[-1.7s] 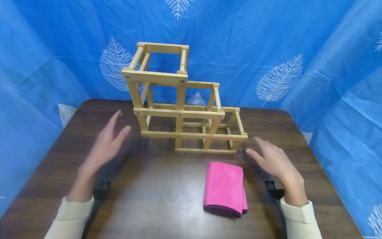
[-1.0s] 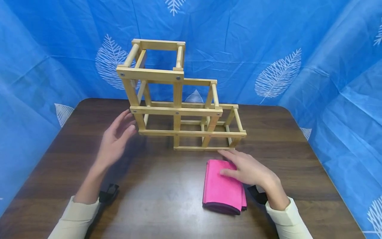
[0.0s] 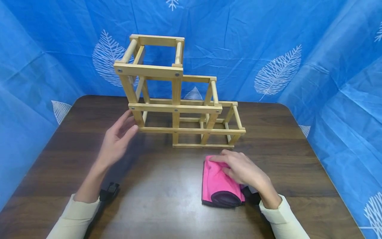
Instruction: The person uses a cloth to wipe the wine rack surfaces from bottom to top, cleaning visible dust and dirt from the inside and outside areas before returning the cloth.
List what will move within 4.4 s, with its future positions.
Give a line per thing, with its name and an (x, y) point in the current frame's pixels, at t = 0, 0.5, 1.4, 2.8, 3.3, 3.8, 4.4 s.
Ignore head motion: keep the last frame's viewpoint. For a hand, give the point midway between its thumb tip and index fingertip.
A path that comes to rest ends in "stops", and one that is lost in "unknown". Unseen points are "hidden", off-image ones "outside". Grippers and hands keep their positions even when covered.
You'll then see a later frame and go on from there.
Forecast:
pink cloth with dark trim: (221, 181) (239, 144) (215, 132) (204, 132) (197, 131) (202, 126) (174, 129)
left hand: (135, 117) (135, 117) (136, 111) (133, 101) stops
right hand: (218, 164) (252, 131) (225, 121) (211, 125) (205, 124) (211, 117) (177, 118)

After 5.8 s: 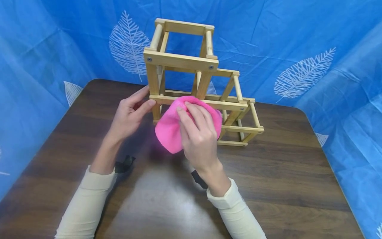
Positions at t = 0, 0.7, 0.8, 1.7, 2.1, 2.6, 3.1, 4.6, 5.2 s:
pink cloth with dark trim: (184, 123) (209, 121) (212, 122) (242, 124) (214, 123) (203, 122) (188, 121) (184, 126) (186, 136)
right hand: (179, 113) (217, 106) (222, 106) (254, 108) (221, 110) (204, 110) (182, 109) (167, 118) (165, 125)

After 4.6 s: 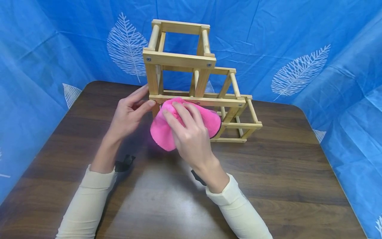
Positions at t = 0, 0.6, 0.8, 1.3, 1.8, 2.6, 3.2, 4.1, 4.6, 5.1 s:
pink cloth with dark trim: (182, 123) (184, 134) (184, 136) (185, 138) (197, 139) (212, 140) (225, 141) (242, 130) (237, 124) (231, 132)
right hand: (166, 117) (164, 123) (162, 125) (169, 128) (182, 130) (204, 130) (218, 129) (248, 114) (247, 107) (237, 115)

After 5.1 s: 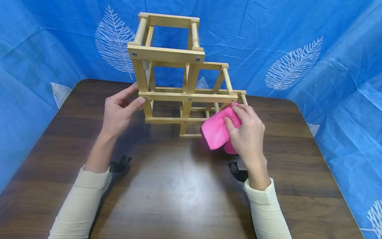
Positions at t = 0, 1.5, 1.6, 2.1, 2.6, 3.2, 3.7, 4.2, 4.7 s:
pink cloth with dark trim: (224, 128) (242, 114) (237, 114) (229, 114) (229, 115) (229, 125) (224, 129) (224, 132) (214, 136)
right hand: (230, 111) (255, 98) (249, 98) (235, 107) (235, 107) (233, 116) (226, 121) (224, 122) (214, 124)

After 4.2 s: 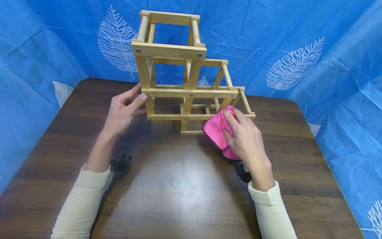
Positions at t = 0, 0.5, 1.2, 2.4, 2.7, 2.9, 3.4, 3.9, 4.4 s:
pink cloth with dark trim: (224, 131) (215, 135) (186, 139) (196, 149) (201, 149) (204, 150) (216, 151) (229, 150) (229, 148)
right hand: (225, 121) (215, 123) (186, 133) (194, 136) (202, 138) (206, 140) (218, 138) (232, 138) (233, 132)

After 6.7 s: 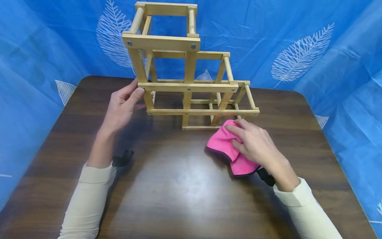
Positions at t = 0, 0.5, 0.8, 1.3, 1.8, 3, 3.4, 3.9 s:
pink cloth with dark trim: (233, 147) (285, 122) (272, 120) (260, 126) (272, 117) (257, 105) (261, 114) (269, 117)
left hand: (144, 82) (144, 80) (139, 78) (183, 103) (188, 110) (188, 114) stops
right hand: (231, 135) (291, 108) (281, 108) (267, 114) (282, 103) (258, 90) (262, 101) (275, 104)

